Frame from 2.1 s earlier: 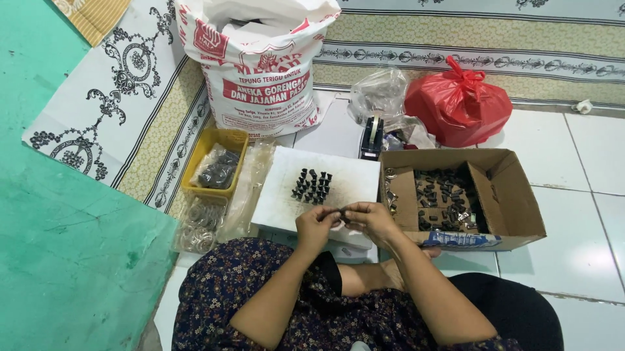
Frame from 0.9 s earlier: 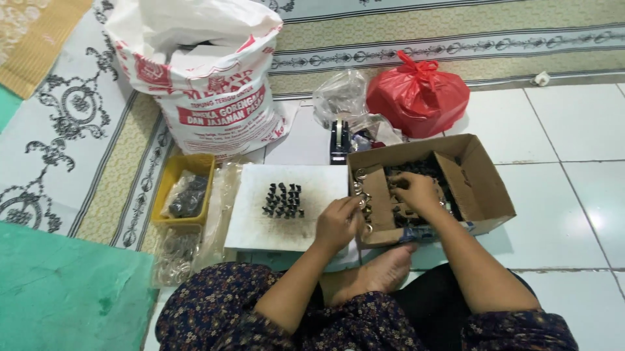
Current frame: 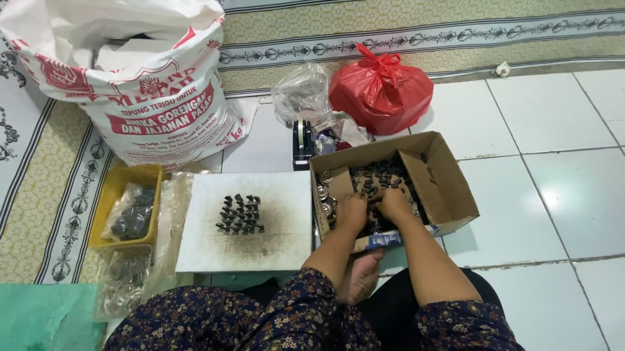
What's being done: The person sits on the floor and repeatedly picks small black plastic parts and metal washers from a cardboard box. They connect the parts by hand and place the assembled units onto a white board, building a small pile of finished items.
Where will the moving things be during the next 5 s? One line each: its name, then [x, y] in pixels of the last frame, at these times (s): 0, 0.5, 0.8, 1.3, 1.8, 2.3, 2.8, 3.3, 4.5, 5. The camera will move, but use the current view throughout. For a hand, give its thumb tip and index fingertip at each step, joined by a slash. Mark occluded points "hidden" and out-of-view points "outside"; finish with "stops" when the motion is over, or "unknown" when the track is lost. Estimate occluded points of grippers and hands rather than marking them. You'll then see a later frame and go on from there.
small black plastic part: hidden [368, 196] [364, 201] [363, 205] [349, 217] [325, 231] [317, 236] [318, 249] [260, 221] [263, 223]
left hand: [361, 204]/[362, 202] [362, 201]/[361, 196] [359, 206]/[358, 203] [362, 211]/[361, 206] [351, 218]/[346, 212] [324, 239]/[320, 230] [317, 242]/[314, 234] [318, 254]/[317, 245] [252, 233]/[252, 210] [285, 224]/[287, 208]
right hand: [378, 202]/[375, 197] [374, 197]/[375, 196] [365, 200]/[367, 198] [366, 201]/[368, 201] [371, 197]/[371, 192] [333, 228]/[333, 217] [323, 236]/[316, 228] [321, 255]/[319, 247] [270, 220]/[266, 213] [323, 199]/[317, 187]

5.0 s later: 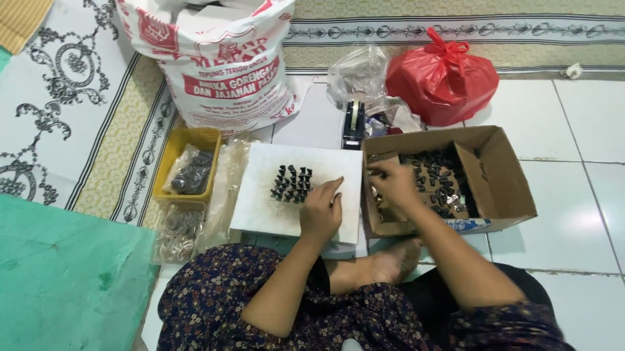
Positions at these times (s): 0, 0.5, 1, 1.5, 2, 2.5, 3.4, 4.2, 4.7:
small black plastic part: hidden hidden hidden [402, 187] [384, 199] [375, 210] [364, 215] [346, 193] [314, 181]
left hand: [338, 195]/[343, 179] [418, 204]/[416, 200] [415, 199]/[416, 187] [401, 190]/[397, 189] [387, 210]/[382, 204] [374, 217]/[371, 209] [364, 222]/[362, 216] [343, 197]/[341, 193] [305, 191]/[312, 187]
right hand: [374, 177]/[369, 165] [426, 190]/[426, 188] [424, 186]/[424, 181] [407, 188]/[410, 185] [390, 197]/[389, 196] [384, 204]/[382, 199] [369, 217]/[369, 212] [348, 201]/[348, 190] [321, 181]/[319, 176]

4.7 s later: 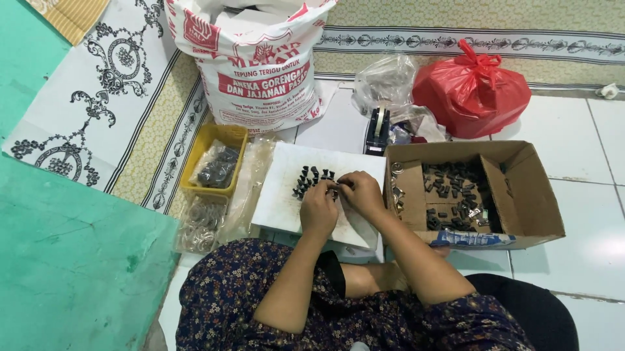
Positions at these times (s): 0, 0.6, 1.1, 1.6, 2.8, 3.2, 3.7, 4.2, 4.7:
small black plastic part: hidden hidden hidden hidden [438, 201] [415, 203] [382, 218] [367, 233] [342, 176]
left hand: [327, 193]/[334, 190] [372, 195]/[378, 193] [431, 211]/[430, 213] [430, 203]/[430, 204] [436, 206]/[431, 202] [418, 213]/[412, 203] [381, 225]/[379, 218] [365, 237]/[364, 231] [327, 185]/[331, 170]
right hand: [342, 185]/[341, 180] [415, 178]/[411, 169] [439, 209]/[438, 208] [449, 204]/[445, 200] [442, 198]/[441, 196] [424, 197]/[423, 196] [389, 220]/[389, 217] [367, 235]/[367, 231] [343, 179]/[346, 171]

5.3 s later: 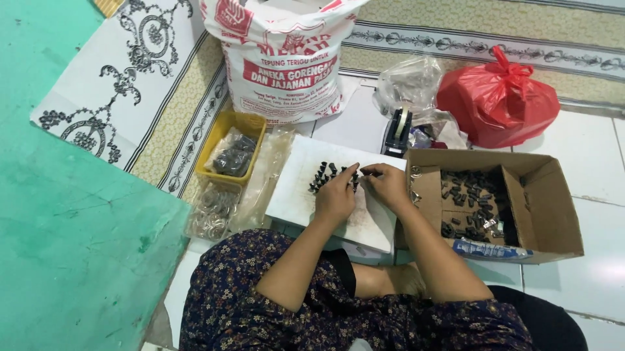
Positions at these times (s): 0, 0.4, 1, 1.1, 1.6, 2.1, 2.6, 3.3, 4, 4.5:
small black plastic part: hidden hidden hidden hidden hidden hidden [471, 213] [474, 211] [413, 233] [401, 241]
left hand: [347, 187]/[357, 166] [420, 198]/[427, 188] [441, 227]/[441, 219] [442, 227]/[441, 219] [440, 225]/[440, 218] [446, 229]/[446, 221] [460, 222]/[468, 209] [476, 211]/[473, 209] [407, 235]/[405, 229] [399, 240]/[399, 237]
right hand: [367, 177]/[364, 168] [474, 193]/[477, 185] [465, 225]/[457, 215] [465, 235]/[457, 213] [469, 224]/[469, 223] [460, 233]/[458, 223] [466, 223]/[466, 216] [472, 208]/[470, 207] [426, 228]/[425, 224] [411, 238]/[410, 237]

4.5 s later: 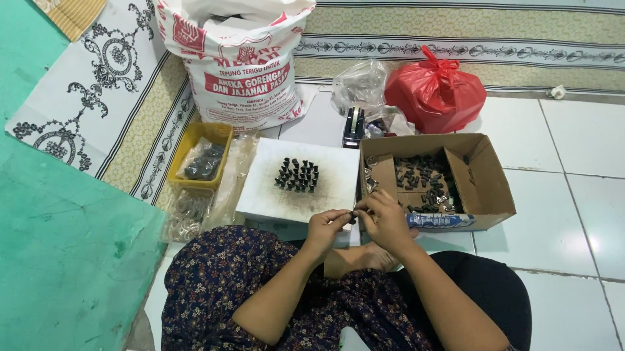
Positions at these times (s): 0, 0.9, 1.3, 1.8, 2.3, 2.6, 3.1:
small black plastic part: [353, 215] [336, 207] [325, 191] [319, 191] stops
left hand: [352, 215]/[353, 213] [332, 205]/[334, 205] [315, 202]/[311, 198] [320, 206]/[318, 208] [383, 203]/[381, 200] [406, 203]/[402, 205] [402, 207]/[402, 204]
right hand: [358, 209]/[356, 208] [336, 213]/[337, 203] [327, 193]/[327, 187] [326, 194]/[324, 186] [434, 201]/[437, 198] [423, 209]/[421, 203] [419, 206]/[417, 206]

